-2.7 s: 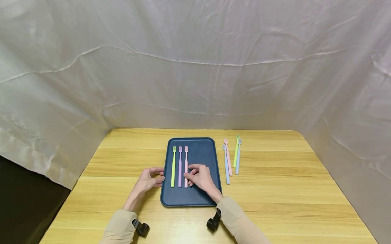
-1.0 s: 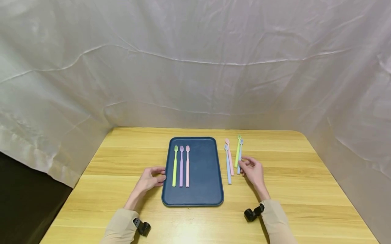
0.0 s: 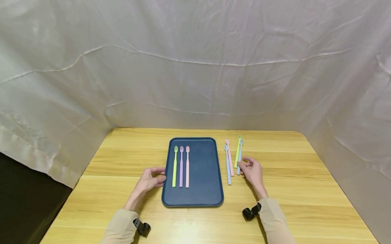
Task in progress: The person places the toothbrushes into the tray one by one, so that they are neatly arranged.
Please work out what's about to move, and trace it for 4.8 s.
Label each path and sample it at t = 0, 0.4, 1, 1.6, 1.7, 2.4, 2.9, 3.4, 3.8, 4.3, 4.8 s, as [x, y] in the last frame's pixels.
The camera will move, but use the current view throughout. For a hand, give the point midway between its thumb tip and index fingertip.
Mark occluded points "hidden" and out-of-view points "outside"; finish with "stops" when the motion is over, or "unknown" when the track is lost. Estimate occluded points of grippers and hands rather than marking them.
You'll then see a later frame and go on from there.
light blue toothbrush: [240, 157] [240, 159] [242, 163] [243, 164] [243, 164] [243, 165] [244, 164] [244, 164] [244, 163] [241, 161] [235, 161]
right hand: [241, 160] [241, 162] [243, 166] [242, 166] [243, 167] [244, 168] [244, 167] [244, 167] [244, 165] [241, 165] [236, 165]

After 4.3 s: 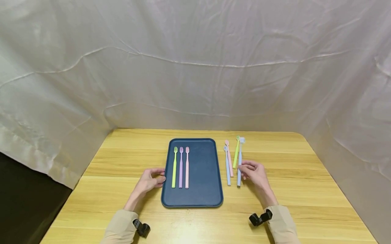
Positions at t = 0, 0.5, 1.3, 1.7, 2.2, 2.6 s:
light blue toothbrush: [240, 162] [234, 162] [224, 162] [219, 162] [214, 163] hidden
right hand: [240, 165] [236, 165] [226, 166] [220, 166] [215, 167] unknown

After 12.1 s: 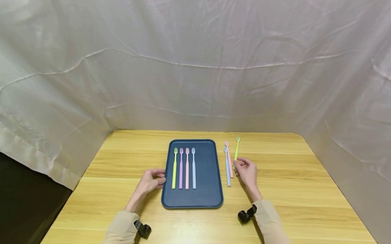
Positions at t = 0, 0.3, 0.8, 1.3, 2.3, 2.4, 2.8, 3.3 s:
lime green toothbrush: [236, 153] [236, 153] [236, 154] [237, 154] [239, 163] stops
right hand: [236, 160] [236, 159] [236, 157] [236, 160] [240, 170] [241, 171] [241, 171] [241, 166]

